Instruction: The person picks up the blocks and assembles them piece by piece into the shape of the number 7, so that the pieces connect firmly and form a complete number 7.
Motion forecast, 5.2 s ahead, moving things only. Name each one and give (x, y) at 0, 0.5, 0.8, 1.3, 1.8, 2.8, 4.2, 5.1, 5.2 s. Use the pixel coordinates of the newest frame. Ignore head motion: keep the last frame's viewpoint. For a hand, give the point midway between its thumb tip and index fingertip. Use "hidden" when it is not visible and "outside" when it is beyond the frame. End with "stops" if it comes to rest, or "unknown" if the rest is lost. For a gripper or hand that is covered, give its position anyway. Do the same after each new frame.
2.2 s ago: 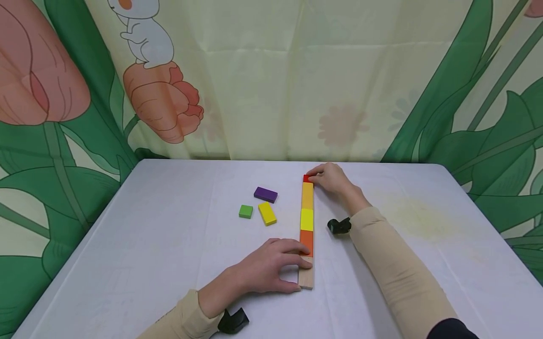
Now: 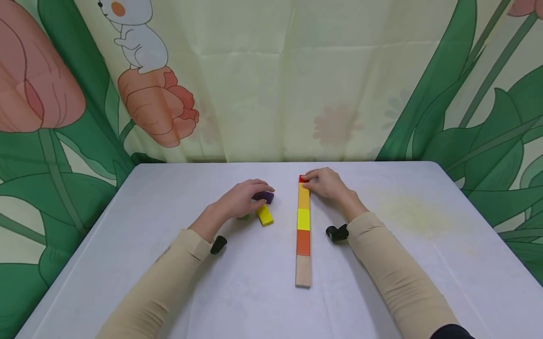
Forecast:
purple rectangular block: (264, 197) (263, 196) (264, 191) (273, 184) (285, 180) (291, 179) stops
left hand: (272, 199) (267, 195) (268, 191) (277, 183) (288, 180) (294, 179) (283, 172) (276, 205) (275, 210)

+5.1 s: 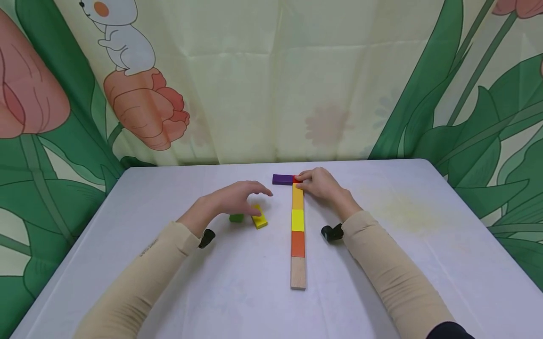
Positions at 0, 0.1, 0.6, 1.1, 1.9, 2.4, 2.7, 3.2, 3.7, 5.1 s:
yellow rectangular block: (259, 218) (259, 218) (258, 217) (258, 218) (258, 217) (258, 217) (260, 216) (259, 212) (256, 202) (259, 183)
left hand: (269, 206) (268, 211) (262, 221) (262, 220) (263, 221) (263, 221) (264, 220) (263, 216) (261, 206) (264, 184)

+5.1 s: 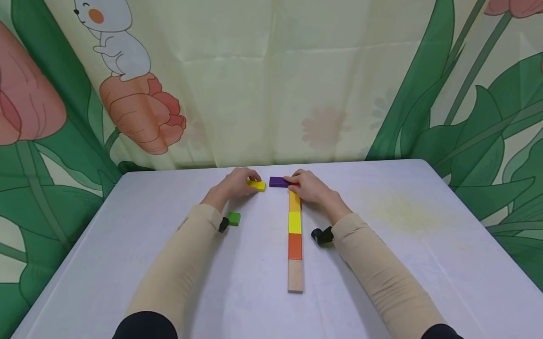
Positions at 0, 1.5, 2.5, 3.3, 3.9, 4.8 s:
left hand: (261, 187) (266, 183) (265, 181) (256, 178) (250, 191) (243, 213)

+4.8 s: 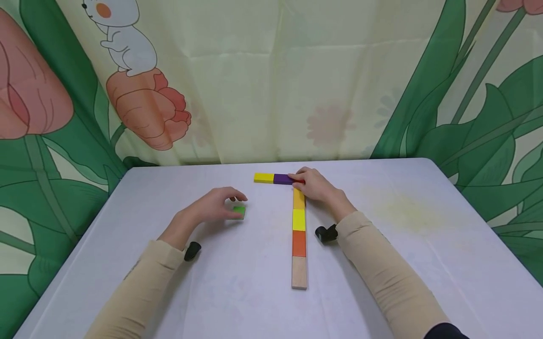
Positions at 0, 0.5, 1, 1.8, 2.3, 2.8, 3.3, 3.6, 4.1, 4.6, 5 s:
small green block: (238, 212) (237, 214) (236, 219) (237, 214) (240, 201) (240, 188) (242, 181) (242, 179) (245, 178) stops
left hand: (247, 210) (243, 216) (241, 222) (242, 215) (244, 202) (243, 190) (246, 182) (246, 180) (250, 178) stops

